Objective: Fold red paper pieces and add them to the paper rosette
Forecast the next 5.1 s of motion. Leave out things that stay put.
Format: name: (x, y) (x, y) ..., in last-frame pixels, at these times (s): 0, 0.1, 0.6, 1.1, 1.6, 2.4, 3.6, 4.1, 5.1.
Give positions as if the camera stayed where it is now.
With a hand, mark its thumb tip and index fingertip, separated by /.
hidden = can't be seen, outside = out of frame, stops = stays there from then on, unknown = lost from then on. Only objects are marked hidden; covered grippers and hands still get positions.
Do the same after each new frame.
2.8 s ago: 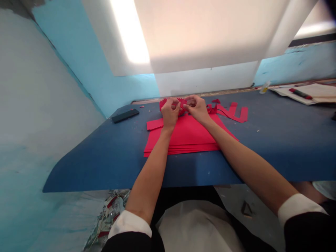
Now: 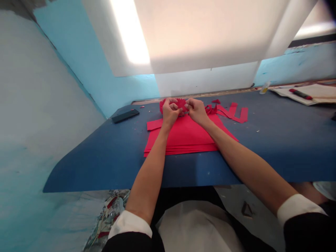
left hand: (184, 109)/(177, 102) (184, 108)/(177, 103) (184, 100)/(180, 102) (186, 102)/(182, 102) (185, 100)/(181, 104) stops
right hand: (184, 106)/(187, 109) (185, 105)/(187, 108) (184, 102)/(183, 103) (182, 102)/(185, 102) (183, 100)/(186, 104) (181, 101)/(188, 103) (182, 98)/(186, 107) (179, 103)/(182, 104) (184, 97)/(184, 105)

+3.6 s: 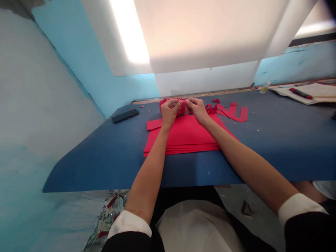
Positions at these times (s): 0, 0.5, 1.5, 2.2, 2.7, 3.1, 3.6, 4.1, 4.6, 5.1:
left hand: (185, 97)/(180, 103) (183, 98)/(180, 100) (185, 98)/(180, 101) (184, 100)/(182, 100) (182, 96)/(180, 106) (182, 95)/(179, 106) (184, 99)/(179, 100) (185, 100)/(182, 102) (183, 106)/(180, 110) (180, 107)/(179, 109)
right hand: (182, 97)/(186, 106) (179, 102)/(182, 103) (184, 96)/(183, 104) (178, 104)/(184, 108) (183, 103)/(188, 110) (184, 101)/(191, 108) (184, 105)/(188, 108) (181, 104)/(189, 109) stops

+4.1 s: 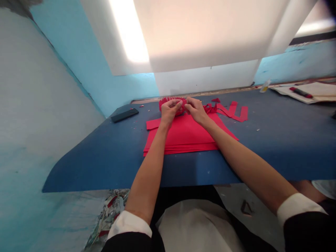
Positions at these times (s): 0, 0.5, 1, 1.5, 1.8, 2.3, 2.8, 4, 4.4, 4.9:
left hand: (185, 99)/(182, 102) (183, 106)/(180, 109) (179, 107)/(178, 109) (187, 99)/(178, 104) (184, 100)/(178, 105) unknown
right hand: (181, 103)/(188, 108) (180, 104)/(189, 109) (180, 103)/(188, 109) (181, 100)/(185, 107) (180, 103)/(183, 110) (180, 107)/(180, 103) (182, 105)/(182, 101) (181, 101)/(183, 99) (182, 103)/(184, 103) (185, 95)/(187, 99)

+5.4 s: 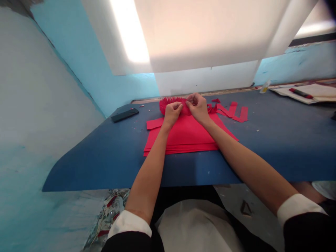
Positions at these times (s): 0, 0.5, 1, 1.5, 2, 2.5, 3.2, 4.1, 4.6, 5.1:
left hand: (185, 102)/(184, 109) (186, 102)/(182, 110) (182, 102)/(181, 109) (184, 101)/(182, 108) (186, 101)/(183, 109) (189, 101)/(182, 109) (185, 99)/(181, 108) (180, 99)/(177, 99) (186, 102)/(181, 102) (186, 103)/(184, 103)
right hand: (183, 100)/(187, 101) (182, 102)/(186, 103) (182, 105)/(184, 106) (183, 106)/(183, 108) (184, 101)/(186, 103) (180, 102)/(186, 105) (182, 100)/(184, 101) (184, 103)/(185, 103) (183, 102)/(187, 103) (182, 102)/(188, 98)

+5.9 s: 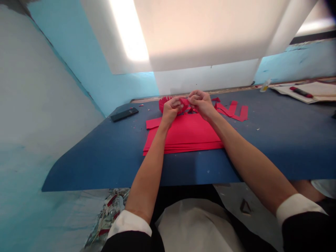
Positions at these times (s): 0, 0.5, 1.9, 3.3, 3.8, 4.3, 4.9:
left hand: (187, 104)/(184, 99) (191, 103)/(185, 101) (177, 98)/(178, 95) (182, 98)/(177, 100) (184, 101)/(181, 99) (182, 101)/(180, 98) (183, 106)/(181, 98)
right hand: (185, 98)/(192, 97) (183, 99)/(189, 97) (176, 104)/(183, 102) (182, 106)/(181, 106) (183, 104)/(183, 104) (181, 107)/(181, 106) (183, 103)/(183, 105)

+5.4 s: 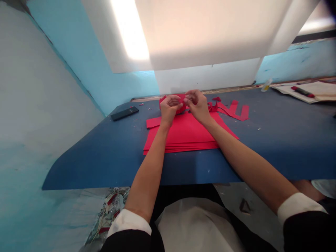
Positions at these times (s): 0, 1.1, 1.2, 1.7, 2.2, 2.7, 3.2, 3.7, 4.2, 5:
small folded red paper piece: (182, 99) (181, 99) (181, 99) (181, 99) (182, 100) (182, 101) (183, 99) (183, 99) (182, 99) (181, 106)
left hand: (184, 103)/(178, 100) (183, 101)/(179, 100) (183, 101)/(179, 100) (184, 101)/(179, 100) (188, 102)/(181, 101) (181, 103)/(178, 105) (186, 97)/(178, 100) (184, 98)/(180, 102) (183, 101)/(175, 101) (180, 104)/(178, 110)
right hand: (182, 97)/(185, 96) (179, 99)/(185, 103) (180, 100)/(186, 103) (179, 100)/(185, 103) (179, 102)/(187, 105) (179, 102)/(181, 98) (182, 97)/(185, 100) (180, 97)/(186, 100) (181, 98)/(187, 95) (177, 102)/(186, 109)

